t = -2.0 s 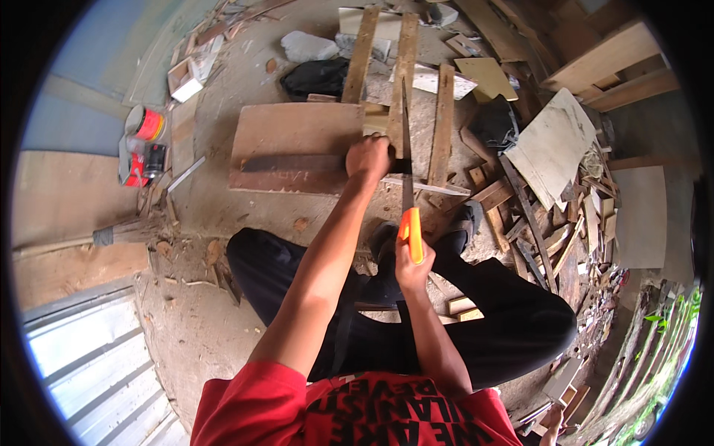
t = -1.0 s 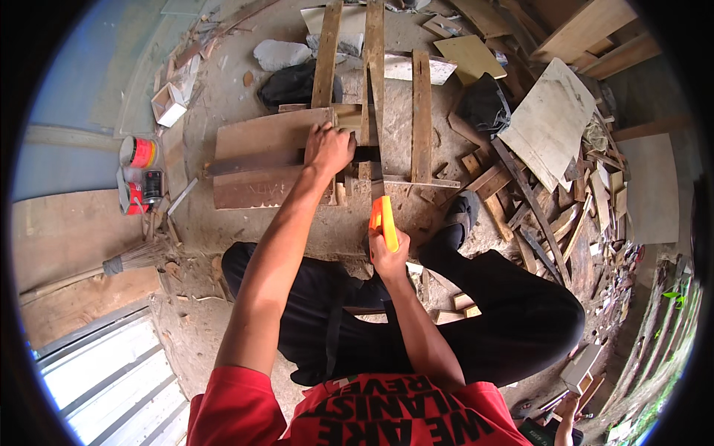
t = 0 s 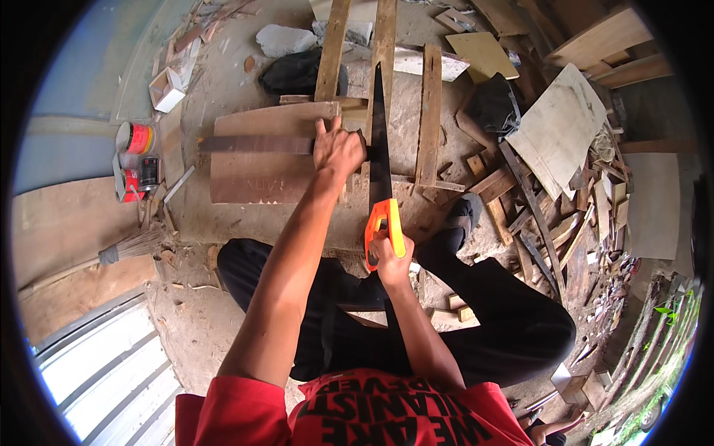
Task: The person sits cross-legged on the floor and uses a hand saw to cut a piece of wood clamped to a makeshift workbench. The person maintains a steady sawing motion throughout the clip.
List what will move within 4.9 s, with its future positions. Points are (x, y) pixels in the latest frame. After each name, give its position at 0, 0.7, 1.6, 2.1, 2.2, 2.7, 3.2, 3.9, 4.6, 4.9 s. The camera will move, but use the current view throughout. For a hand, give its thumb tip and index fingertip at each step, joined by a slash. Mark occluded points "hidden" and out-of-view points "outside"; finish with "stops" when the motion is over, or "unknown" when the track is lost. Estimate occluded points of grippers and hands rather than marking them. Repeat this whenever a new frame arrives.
hand saw with orange handle: (380, 181) (362, 178) (362, 183) (358, 186) (360, 198) (357, 175) (358, 196) (359, 188) stops
long dark wood strip: (284, 145) (287, 153) (275, 161) (274, 159) (273, 161) (273, 159) (279, 158) (279, 156) (280, 164) (280, 164)
left hand: (352, 141)/(348, 151) (331, 131)/(330, 128) (326, 136)/(323, 134) (333, 134)/(326, 135) (330, 135)/(322, 137) (329, 135)/(323, 137) (339, 143)/(329, 139) (336, 140)/(327, 136) (324, 105)/(305, 94) (297, 110)/(280, 110)
right hand: (379, 236)/(376, 238) (360, 233)/(363, 240) (363, 239)/(368, 248) (352, 240)/(358, 250) (355, 260)/(362, 269) (352, 235)/(354, 241) (342, 248)/(350, 256) (349, 239)/(353, 249) (351, 245)/(356, 256) (356, 246)/(357, 252)

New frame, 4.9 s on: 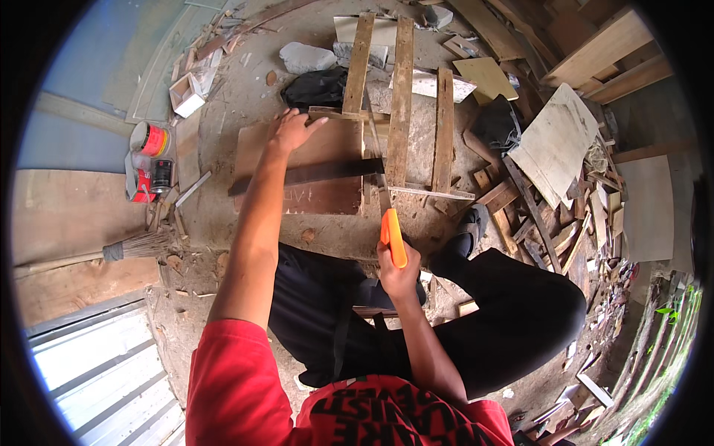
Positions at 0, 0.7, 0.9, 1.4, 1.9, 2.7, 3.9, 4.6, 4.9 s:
hand saw with orange handle: (384, 192) (385, 216) (381, 216) (394, 258) (390, 232) (388, 210) (385, 195) (392, 218) (407, 260)
long dark wood strip: (307, 174) (307, 174) (301, 199) stops
brown plywood box (makeshift workbench): (300, 165) (294, 191) stops
left hand: (324, 122)/(305, 122) (336, 146)/(326, 141) (358, 174)/(350, 172) (353, 176)/(346, 175) (353, 174)/(344, 171) (354, 174)/(346, 170) stops
right hand: (382, 245)/(382, 251) (377, 264)/(381, 271) (374, 262)/(380, 271) (398, 316)/(402, 322) (401, 294)/(401, 299) (391, 264)/(393, 270) (383, 237)/(387, 255) (394, 272)/(395, 285) (422, 328)/(420, 335)

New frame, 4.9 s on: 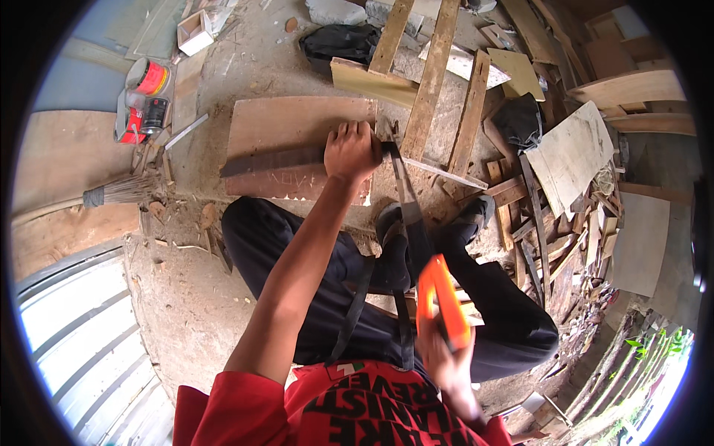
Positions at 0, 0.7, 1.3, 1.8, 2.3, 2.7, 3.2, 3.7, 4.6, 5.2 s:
hand saw with orange handle: (418, 240) (408, 186) (408, 198) (421, 252) (406, 176) (402, 189) (404, 206) (402, 178) (400, 194) (457, 177)
long dark wood strip: (305, 156) (304, 153) (304, 155) (303, 155) (306, 152) (305, 157) (310, 165) (314, 162) (308, 171) (311, 161)
left hand: (370, 135)/(362, 133) (369, 134)/(363, 132) (367, 137)/(360, 135) (365, 131)/(360, 134) (368, 131)/(359, 127) (361, 127)/(351, 126) (343, 129)/(333, 116) (342, 128)/(336, 113) (345, 138)/(344, 127) (348, 128)/(344, 128)
right hand: (425, 315)/(420, 322) (404, 244)/(402, 256) (409, 267)/(405, 272) (421, 329)/(424, 342) (400, 223)/(401, 239) (392, 239)/(396, 250) (403, 275)/(403, 287) (404, 211)/(402, 229) (401, 245)/(399, 260) (427, 253)/(427, 270)

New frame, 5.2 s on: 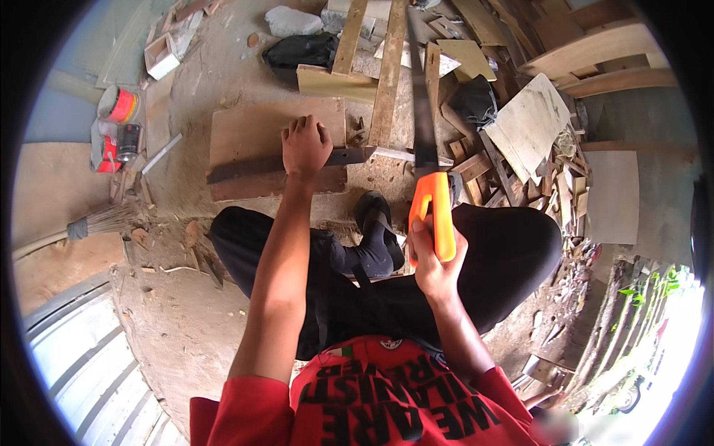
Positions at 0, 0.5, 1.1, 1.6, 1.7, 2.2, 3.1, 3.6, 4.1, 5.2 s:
hand saw with orange handle: (426, 151) (425, 186) (430, 209) (392, 200) (393, 199) (400, 201) (393, 202) (398, 201) (398, 202) (390, 203)
long dark wood strip: (290, 163) (290, 160) (289, 162) (285, 163) (285, 163) (289, 150) (291, 137) (290, 137) (283, 134) (287, 139)
left hand: (321, 128)/(317, 128) (366, 151)/(360, 140) (358, 162)/(353, 143) (347, 167)/(346, 147) (347, 164)/(345, 146) (351, 136)/(337, 134) (346, 140)/(342, 124) (348, 134)/(341, 118) (342, 130)/(333, 117) (353, 123)/(335, 124)
right hand: (411, 220)/(414, 236) (411, 236)/(411, 250) (429, 272)/(429, 283) (391, 248)/(391, 264) (389, 247)/(389, 262) (392, 250)/(392, 266) (387, 254)/(387, 266) (389, 256)/(391, 266) (390, 258)/(391, 268) (389, 258)/(392, 272)

